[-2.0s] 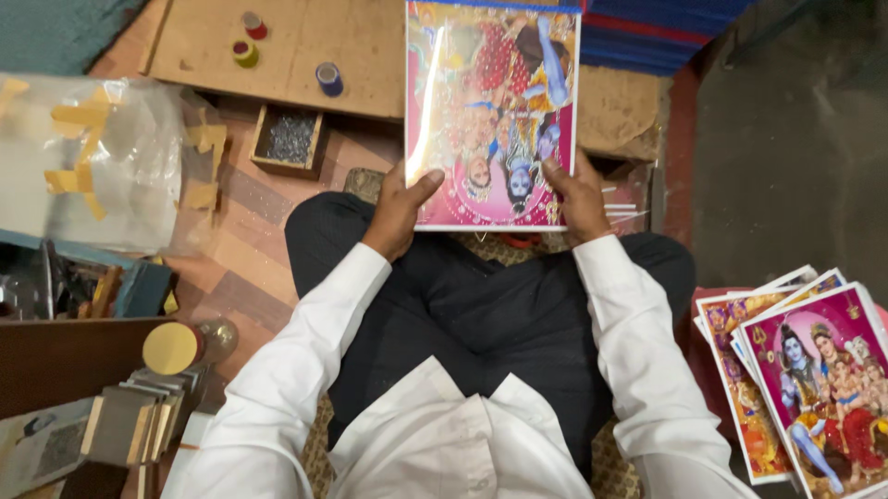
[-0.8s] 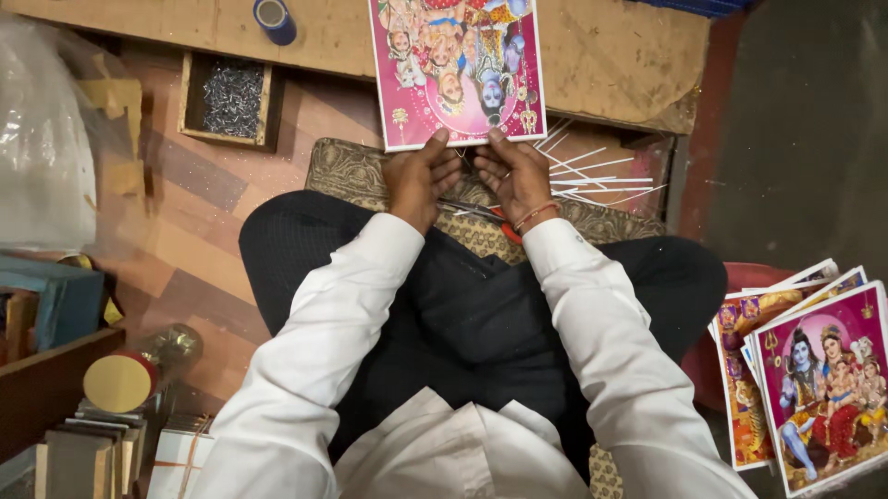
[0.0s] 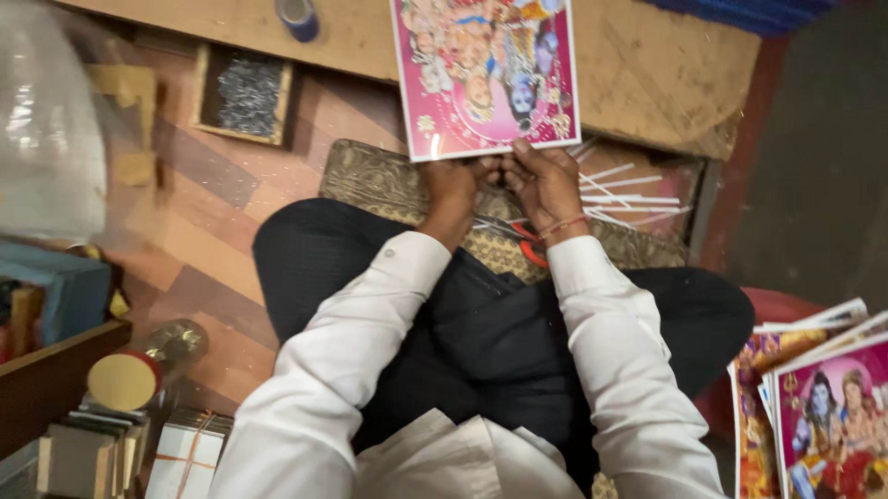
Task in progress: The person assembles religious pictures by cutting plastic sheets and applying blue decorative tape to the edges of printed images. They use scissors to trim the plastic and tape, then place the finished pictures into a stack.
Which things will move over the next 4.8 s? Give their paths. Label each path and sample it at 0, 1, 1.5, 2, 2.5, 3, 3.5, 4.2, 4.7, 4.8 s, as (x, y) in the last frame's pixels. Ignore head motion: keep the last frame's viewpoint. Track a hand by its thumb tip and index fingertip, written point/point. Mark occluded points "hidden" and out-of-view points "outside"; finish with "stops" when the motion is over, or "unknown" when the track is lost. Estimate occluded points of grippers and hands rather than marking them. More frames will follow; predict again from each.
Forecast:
blue dotted tape roll: (297, 17) (307, 21) (485, 186) (492, 208) (455, 202) (395, 181) (399, 182) (398, 182) (397, 175) (395, 173)
left hand: (486, 158)/(479, 142) (308, 34)/(291, 7) (472, 202)/(465, 181) (477, 217)/(474, 198) (471, 204)/(450, 199) (416, 186)/(373, 191) (408, 177)/(401, 177) (409, 176)/(401, 178) (413, 174)/(403, 170) (413, 172)/(403, 170)
right hand: (521, 144)/(517, 148) (482, 191)/(485, 191) (519, 211)/(514, 174) (510, 199)/(510, 189) (517, 175)/(522, 176) (572, 156)/(574, 163) (578, 156)/(580, 165) (580, 151)/(581, 164) (585, 147)/(584, 159) (586, 146)/(586, 161)

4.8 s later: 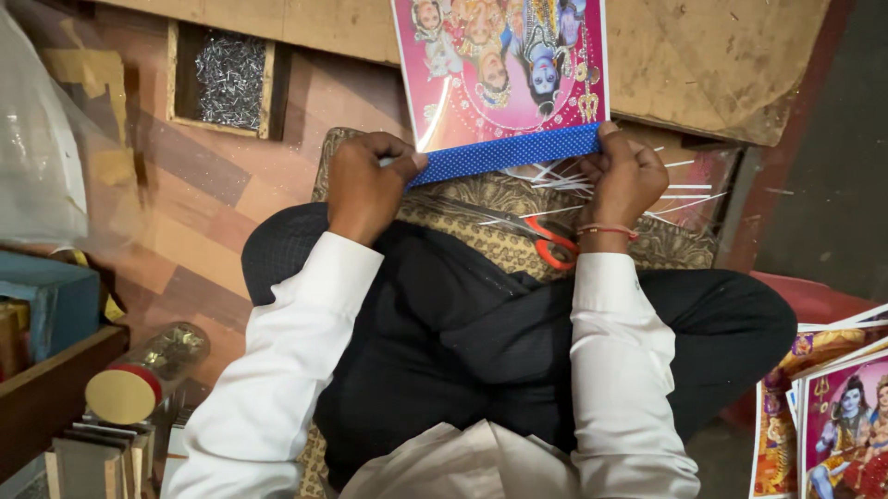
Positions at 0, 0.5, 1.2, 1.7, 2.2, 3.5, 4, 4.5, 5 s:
pink deity picture with blue tape edging: (499, 36) (499, 36) (499, 36) (499, 36) (499, 36) (499, 36) (499, 36) (499, 36) (593, 29)
blue dotted tape roll: (398, 169) (401, 168) (409, 172) (408, 172) (410, 173) (427, 165) (388, 106) outside outside
left hand: (419, 160)/(407, 157) (419, 156)/(407, 155) (430, 145)/(427, 143) (432, 140)/(429, 136) (430, 133)/(430, 128) (452, 132)/(457, 127) (412, 93)/(397, 57) outside (491, 85)/(494, 87)
right hand: (612, 125)/(611, 142) (610, 126)/(611, 142) (568, 142)/(569, 116) (572, 158)/(573, 110) (702, 41)/(707, 29) (476, 190)/(465, 145) (656, 105)/(674, 64) (544, 152)/(552, 151) (487, 162)/(513, 129)

